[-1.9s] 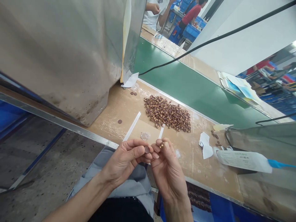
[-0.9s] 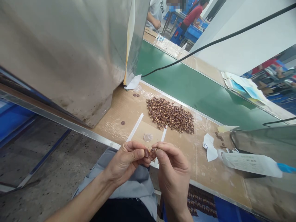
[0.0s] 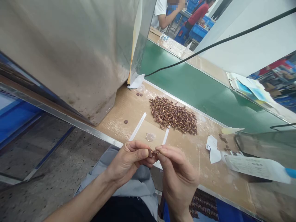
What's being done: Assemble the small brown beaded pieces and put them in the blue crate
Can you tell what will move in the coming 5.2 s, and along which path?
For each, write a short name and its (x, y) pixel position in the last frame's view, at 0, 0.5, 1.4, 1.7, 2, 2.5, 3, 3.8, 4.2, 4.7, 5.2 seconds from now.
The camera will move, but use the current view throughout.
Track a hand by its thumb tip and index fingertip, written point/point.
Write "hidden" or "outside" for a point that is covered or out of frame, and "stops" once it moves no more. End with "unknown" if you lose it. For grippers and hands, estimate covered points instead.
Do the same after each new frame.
small brown and gold beaded piece: (155, 152) (155, 154) (155, 153) (167, 147) (185, 148) (183, 147) (188, 151) (185, 171) (227, 204) (208, 214) hidden
small brown round disc: (151, 153) (151, 153) (152, 153) (164, 148) (183, 148) (182, 149) (186, 150) (182, 171) (224, 205) (205, 215) hidden
left hand: (151, 151)/(150, 152) (153, 151)/(151, 152) (155, 150)/(152, 150) (151, 142)/(151, 142) (144, 136)/(144, 140) (143, 137)/(142, 139) (151, 146)/(150, 148) (185, 175)/(181, 186) (176, 181)/(171, 180) (173, 174)/(163, 173) (171, 176)/(164, 175)
right hand: (159, 153)/(159, 153) (159, 155)/(158, 156) (159, 157)/(158, 155) (172, 150)/(171, 149) (189, 149)/(186, 148) (187, 150)/(184, 149) (190, 154)/(188, 152) (188, 171)/(191, 173) (233, 202)/(226, 196) (201, 205)/(205, 209) (199, 208)/(202, 209)

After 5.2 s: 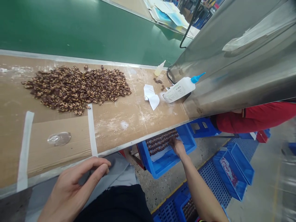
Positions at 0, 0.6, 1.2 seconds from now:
left hand: (105, 167)/(106, 168) (104, 167)/(104, 171) (99, 168)/(102, 176)

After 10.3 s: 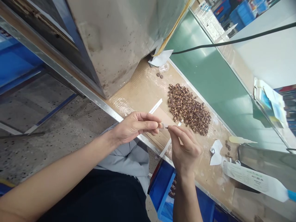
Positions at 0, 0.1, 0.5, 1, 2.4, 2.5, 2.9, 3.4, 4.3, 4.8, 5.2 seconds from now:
small brown round disc: (160, 125) (160, 125) (159, 125) (161, 126) (155, 122) (155, 122) (154, 122) (155, 123) (153, 124) (175, 140) (183, 144)
small brown and gold beaded piece: (166, 128) (166, 128) (167, 128) (179, 128) (169, 125) (169, 125) (168, 125) (168, 126) (179, 127) (191, 139) (193, 141)
left hand: (161, 125)/(161, 123) (161, 125)/(162, 123) (160, 125)/(162, 121) (161, 126)/(161, 124) (157, 121)/(155, 119) (157, 121)/(155, 119) (157, 122)/(156, 120) (156, 122)/(156, 121) (156, 123)/(156, 121) (179, 139)/(174, 137) (187, 142)/(183, 146)
right hand: (173, 129)/(167, 129) (173, 129)/(167, 129) (173, 129)/(168, 129) (183, 130)/(184, 128) (174, 127)/(170, 125) (174, 127)/(170, 125) (173, 126)/(169, 124) (174, 126)/(168, 124) (181, 130)/(179, 128) (199, 139)/(195, 137) (201, 141)/(194, 139)

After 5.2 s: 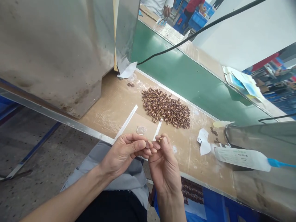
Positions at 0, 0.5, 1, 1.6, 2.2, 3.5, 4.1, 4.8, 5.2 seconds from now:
small brown round disc: (148, 144) (145, 145) (142, 146) (143, 147) (144, 147) (146, 149) (145, 148) (167, 146) (188, 149)
small brown and gold beaded piece: (160, 139) (154, 142) (149, 146) (149, 147) (148, 147) (149, 150) (150, 146) (170, 145) (190, 148)
left hand: (149, 142)/(150, 146) (146, 142)/(146, 147) (143, 144)/(142, 147) (143, 145)/(142, 148) (144, 145)/(143, 147) (150, 147)/(145, 149) (140, 145)/(142, 156) (146, 151)/(145, 160) (143, 149)/(142, 154)
right hand: (164, 138)/(163, 137) (160, 143)/(159, 140) (153, 145)/(153, 144) (152, 146)/(153, 147) (151, 150)/(153, 148) (154, 153)/(152, 153) (153, 149)/(153, 149) (177, 148)/(175, 147) (192, 151)/(189, 149)

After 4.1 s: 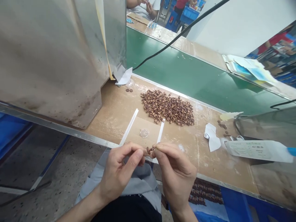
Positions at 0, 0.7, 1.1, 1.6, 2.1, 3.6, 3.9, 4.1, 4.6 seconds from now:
small brown round disc: (148, 150) (172, 146) (195, 147) (195, 146) (185, 164) (226, 201) (215, 200) hidden hidden
small brown and gold beaded piece: (152, 149) (174, 145) (198, 146) (197, 146) (188, 164) (230, 200) (219, 201) hidden hidden
left hand: (142, 148)/(146, 159) (150, 153)/(151, 163) (148, 152)/(148, 157) (148, 151)/(150, 155) (171, 168)/(173, 175) (162, 156)/(156, 154) (163, 155)/(156, 154) (162, 156)/(158, 155) (163, 157)/(159, 155)
right hand: (156, 150)/(155, 151) (181, 148)/(180, 146) (200, 149)/(197, 146) (200, 148)/(196, 146) (192, 165)/(191, 164) (226, 193)/(226, 198) (210, 193)/(214, 197) (206, 195)/(210, 196) (205, 195)/(209, 197)

